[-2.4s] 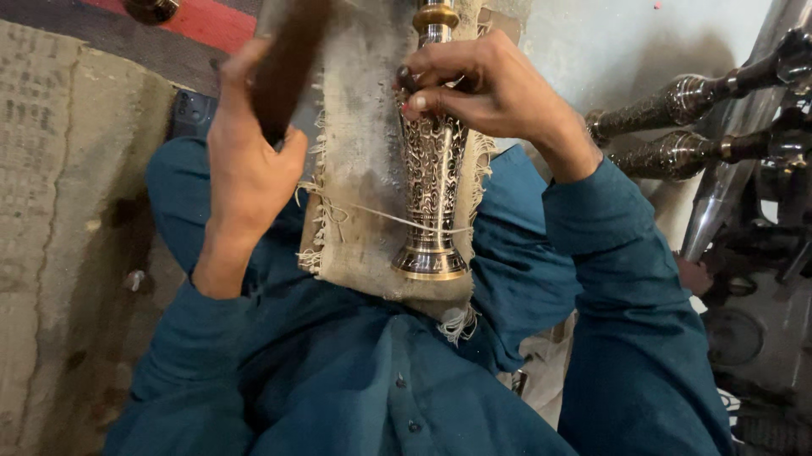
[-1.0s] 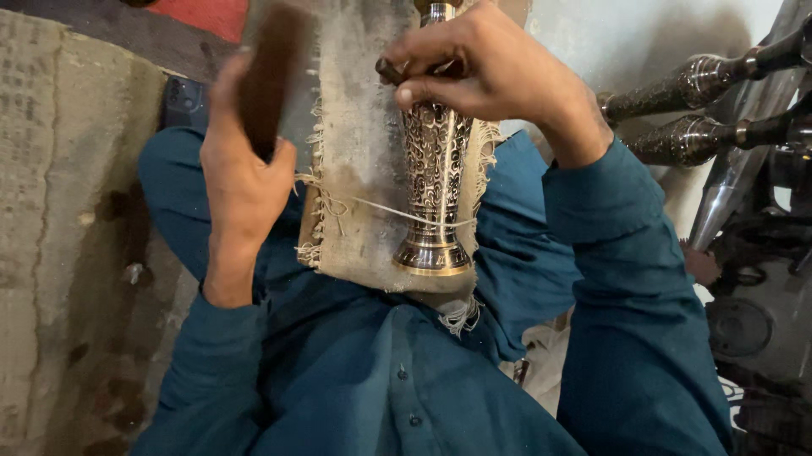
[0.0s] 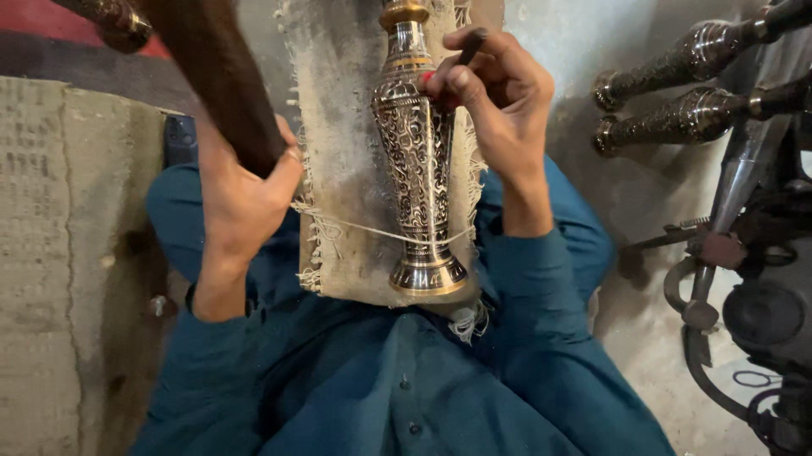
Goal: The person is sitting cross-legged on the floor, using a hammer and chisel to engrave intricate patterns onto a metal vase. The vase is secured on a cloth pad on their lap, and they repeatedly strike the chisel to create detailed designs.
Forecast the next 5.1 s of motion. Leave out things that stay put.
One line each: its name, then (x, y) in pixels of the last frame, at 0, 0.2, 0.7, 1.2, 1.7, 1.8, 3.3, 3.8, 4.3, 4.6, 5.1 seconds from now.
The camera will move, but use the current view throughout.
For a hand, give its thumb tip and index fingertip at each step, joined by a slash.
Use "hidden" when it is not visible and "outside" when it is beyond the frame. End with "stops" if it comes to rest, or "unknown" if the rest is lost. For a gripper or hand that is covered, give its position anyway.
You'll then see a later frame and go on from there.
dark wooden mallet stick: (222, 76) (264, 105) (255, 139) (218, 127) (298, 116) (269, 120) (233, 133) (240, 112) (266, 119) (289, 119) (256, 125)
small metal chisel: (462, 61) (407, 73) (378, 88) (378, 93) (377, 92) (374, 91) (375, 93) (379, 85) (381, 95) (383, 96) (473, 17)
left hand: (293, 150)/(255, 105) (301, 175)/(267, 129) (289, 201)/(238, 149) (287, 188)/(235, 137) (276, 172)/(238, 116) (275, 172)/(235, 118) (264, 164)/(239, 106) (274, 168)/(225, 111) (273, 163)/(227, 115) (260, 158)/(237, 103) (260, 182)/(231, 122)
right hand: (449, 71)/(448, 47) (414, 100)/(399, 67) (394, 109)/(373, 85) (398, 119)/(373, 90) (390, 119)/(366, 92) (390, 117)/(365, 91) (393, 116)/(372, 92) (394, 96)/(371, 76) (396, 116)/(373, 90) (399, 116)/(377, 86) (465, 18)/(471, 23)

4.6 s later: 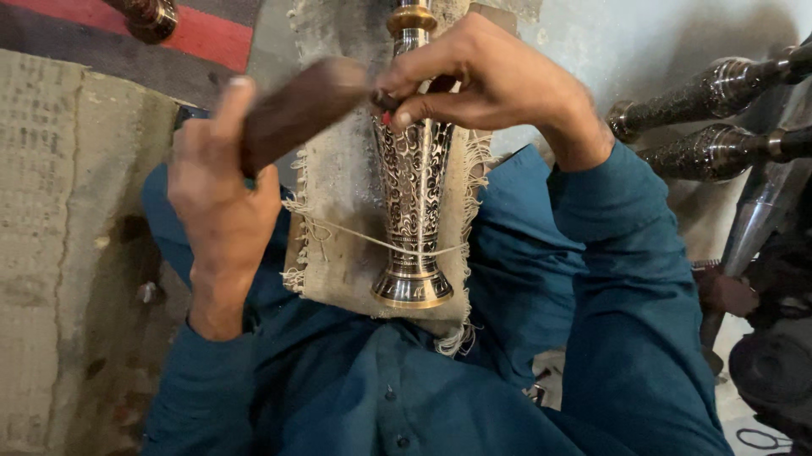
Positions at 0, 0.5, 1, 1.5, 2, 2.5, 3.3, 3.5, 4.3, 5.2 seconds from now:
dark wooden mallet stick: (292, 117) (262, 121) (293, 171) (266, 186) (266, 186) (299, 155) (270, 22) (277, 27) (292, 23) (295, 16)
small metal chisel: (387, 103) (484, 33) (540, 77) (532, 172) (460, 109) (447, 94) (450, 81) (446, 84) (443, 83) (436, 83)
left hand: (262, 154)/(241, 95) (262, 179)/(239, 116) (291, 187)/(285, 128) (453, 295)/(473, 283) (411, 281)/(413, 271) (289, 208)/(287, 161) (250, 49)/outside (268, 53)/outside (268, 50)/outside (264, 45)/outside
right hand: (401, 123)/(382, 92) (477, 32)/(483, 39) (513, 63)/(532, 66) (524, 171)/(526, 159) (450, 121)/(458, 97) (439, 102)/(443, 71) (438, 90)/(447, 55) (438, 93)/(449, 64) (430, 94)/(446, 62) (430, 95)/(440, 56)

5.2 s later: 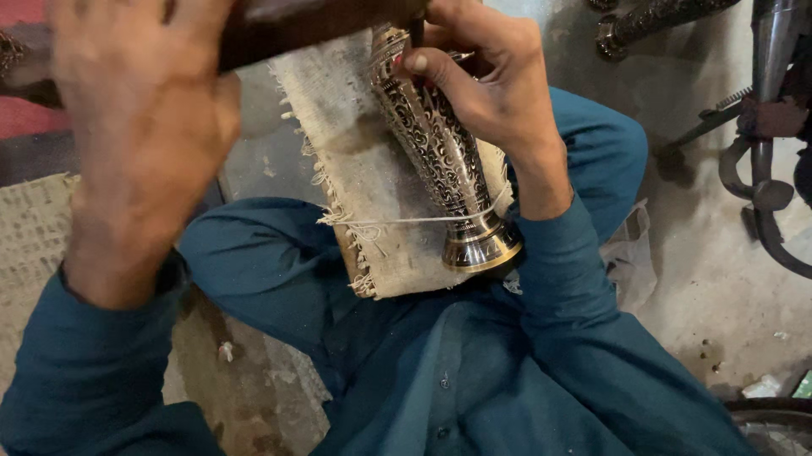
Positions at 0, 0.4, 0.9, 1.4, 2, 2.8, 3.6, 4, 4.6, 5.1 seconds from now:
dark wooden mallet stick: (254, 32) (251, 33) (195, 87) (258, 97) (252, 90) (252, 82) (262, 68) (240, 71) (221, 73) (230, 90)
small metal chisel: (416, 38) (416, 40) (471, 9) (400, 30) (373, 45) (401, 21) (399, 21) (399, 20) (395, 19) outside
left hand: (231, 77)/(210, 3) (219, 75)/outside (293, 131)/(223, 51) (321, 153)/(275, 95) (259, 131)/(225, 57) (261, 125)/(211, 58) (249, 107)/(209, 27) (253, 105)/(216, 15) (255, 97)/(218, 24) (276, 130)/(219, 62)
right hand: (414, 53)/(410, 6) (415, 53)/(413, 20) (458, 26)/outside (403, 56)/(395, 22) (392, 66)/(376, 25) (407, 46)/(404, 9) (403, 45)/(406, 19) (405, 44)/(401, 2) (404, 42)/outside (462, 0)/outside

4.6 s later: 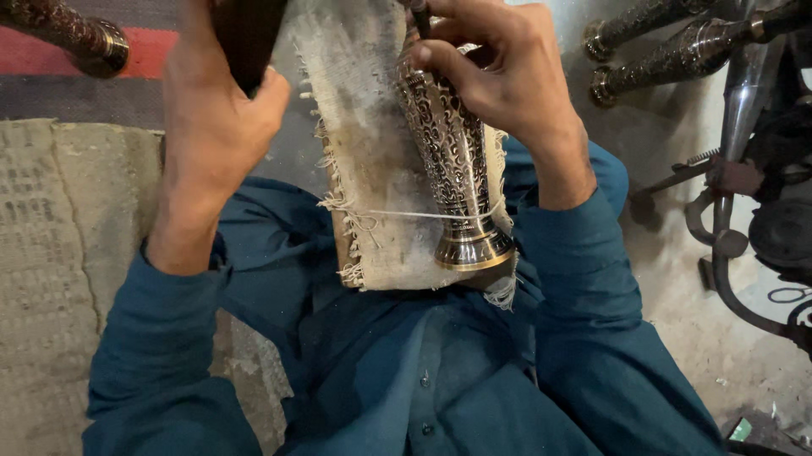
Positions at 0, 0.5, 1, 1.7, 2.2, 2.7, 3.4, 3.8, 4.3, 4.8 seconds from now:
dark wooden mallet stick: (249, 41) (254, 59) (276, 70) (297, 0) (299, 1) outside outside outside outside (245, 51)
small metal chisel: (421, 25) (504, 11) (476, 27) (463, 25) (457, 26) (455, 27) (449, 27) (459, 17) (443, 17) (470, 15)
left hand: (273, 73)/outside (287, 109)/(247, 31) (337, 129)/(303, 68) (252, 26)/outside (243, 34)/(236, 11) (237, 19)/outside outside (230, 0)/outside outside (318, 132)/(283, 59)
right hand: (425, 49)/(425, 6) (486, 20)/outside (461, 38)/(468, 21) (449, 40)/(464, 4) (442, 45)/(455, 3) (442, 43)/(453, 1) (440, 44)/(444, 2) (446, 35)/(451, 1) (434, 34)/outside (464, 30)/(463, 11)

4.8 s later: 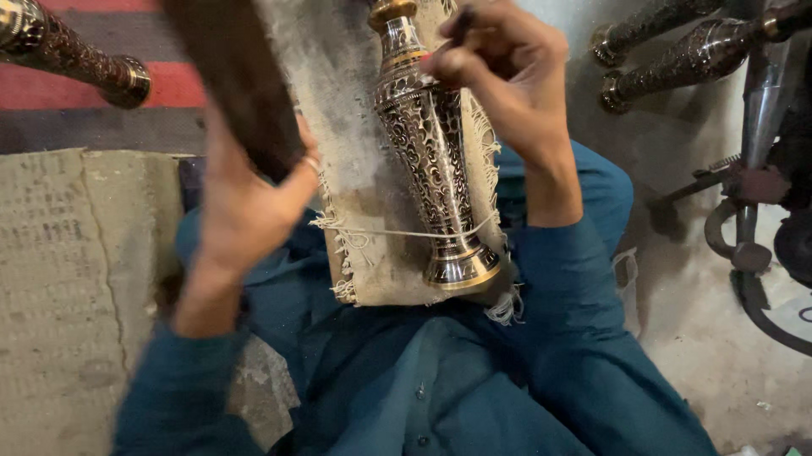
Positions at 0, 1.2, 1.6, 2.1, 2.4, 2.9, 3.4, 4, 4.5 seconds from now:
dark wooden mallet stick: (239, 82) (264, 65) (255, 62) (281, 60) (270, 50) (280, 43) (251, 44) (277, 65) (211, 130)
small metal chisel: (457, 34) (414, 55) (415, 55) (417, 56) (417, 53) (417, 51) (420, 39) (397, 52) (391, 57)
left hand: (312, 154)/(275, 88) (261, 106)/(243, 14) (254, 103)/(240, 19) (247, 89)/(250, 10) (260, 80)/outside (248, 79)/outside (270, 71)/outside (239, 114)/(230, 42) (315, 180)/(266, 138)
right hand: (451, 49)/(450, 30) (408, 74)/(409, 28) (412, 72)/(413, 25) (414, 73)/(413, 29) (416, 74)/(411, 30) (417, 72)/(406, 31) (418, 59)/(414, 18) (401, 72)/(389, 36) (401, 83)/(392, 43)

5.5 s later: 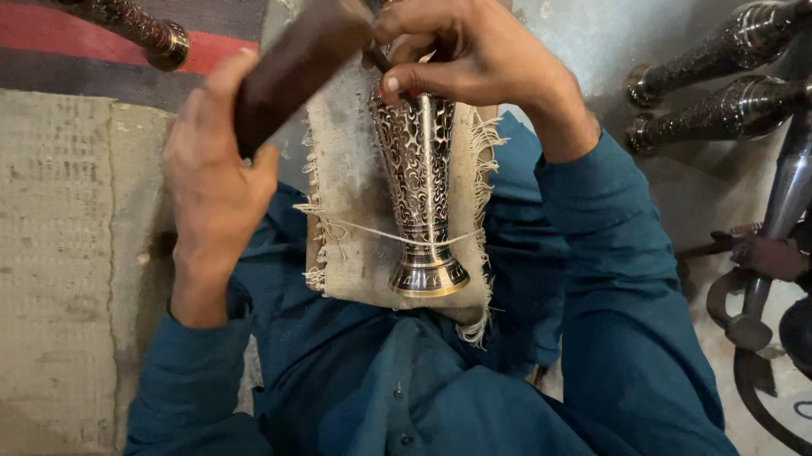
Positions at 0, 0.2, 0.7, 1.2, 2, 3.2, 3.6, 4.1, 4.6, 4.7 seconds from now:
dark wooden mallet stick: (294, 76) (296, 76) (231, 71) (283, 78) (294, 76) (299, 64) (206, 91) (269, 81) (284, 54) (268, 45)
small metal chisel: (382, 63) (381, 65) (383, 68) (387, 69) (391, 72) (393, 62) (461, 57) (434, 80) stops
left hand: (272, 140)/(234, 60) (271, 141)/(246, 61) (264, 135)/(229, 62) (247, 120)/(234, 50) (251, 113)/(225, 44) (259, 118)/(230, 41) (305, 155)/(259, 97) (301, 141)/(276, 88) (259, 82)/outside (272, 86)/outside
right hand: (391, 83)/(377, 43) (393, 87)/(375, 46) (395, 97)/(375, 55) (394, 97)/(378, 59) (401, 92)/(386, 68) (402, 79)/(390, 46) (454, 75)/(457, 50) (429, 96)/(423, 58) (429, 101)/(426, 66) (428, 98)/(428, 59)

